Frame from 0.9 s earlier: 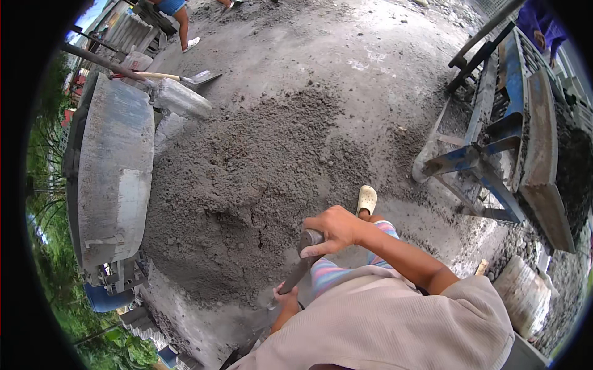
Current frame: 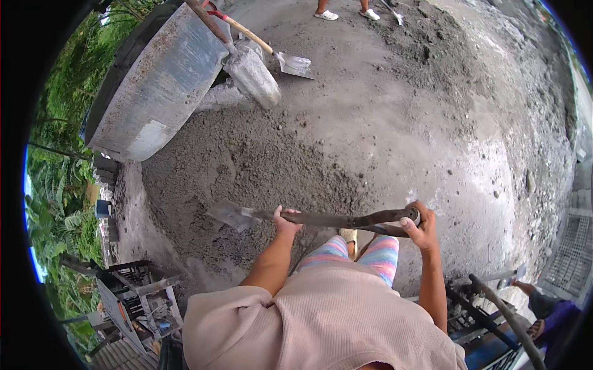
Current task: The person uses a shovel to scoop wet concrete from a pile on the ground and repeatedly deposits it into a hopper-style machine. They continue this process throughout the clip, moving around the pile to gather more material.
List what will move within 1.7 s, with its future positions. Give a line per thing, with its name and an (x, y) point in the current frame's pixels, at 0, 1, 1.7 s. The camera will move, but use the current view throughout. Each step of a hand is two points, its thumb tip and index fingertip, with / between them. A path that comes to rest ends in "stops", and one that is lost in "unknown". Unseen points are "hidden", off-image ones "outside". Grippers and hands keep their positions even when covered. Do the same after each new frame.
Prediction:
shovel with dark D-grip handle: (310, 219) (361, 121) (333, 85)
left hand: (279, 207)/(286, 213) (343, 161)/(347, 160) (326, 108)/(330, 105)
right hand: (402, 222)/(408, 215) (384, 45)/(390, 51) (345, 23)/(354, 27)

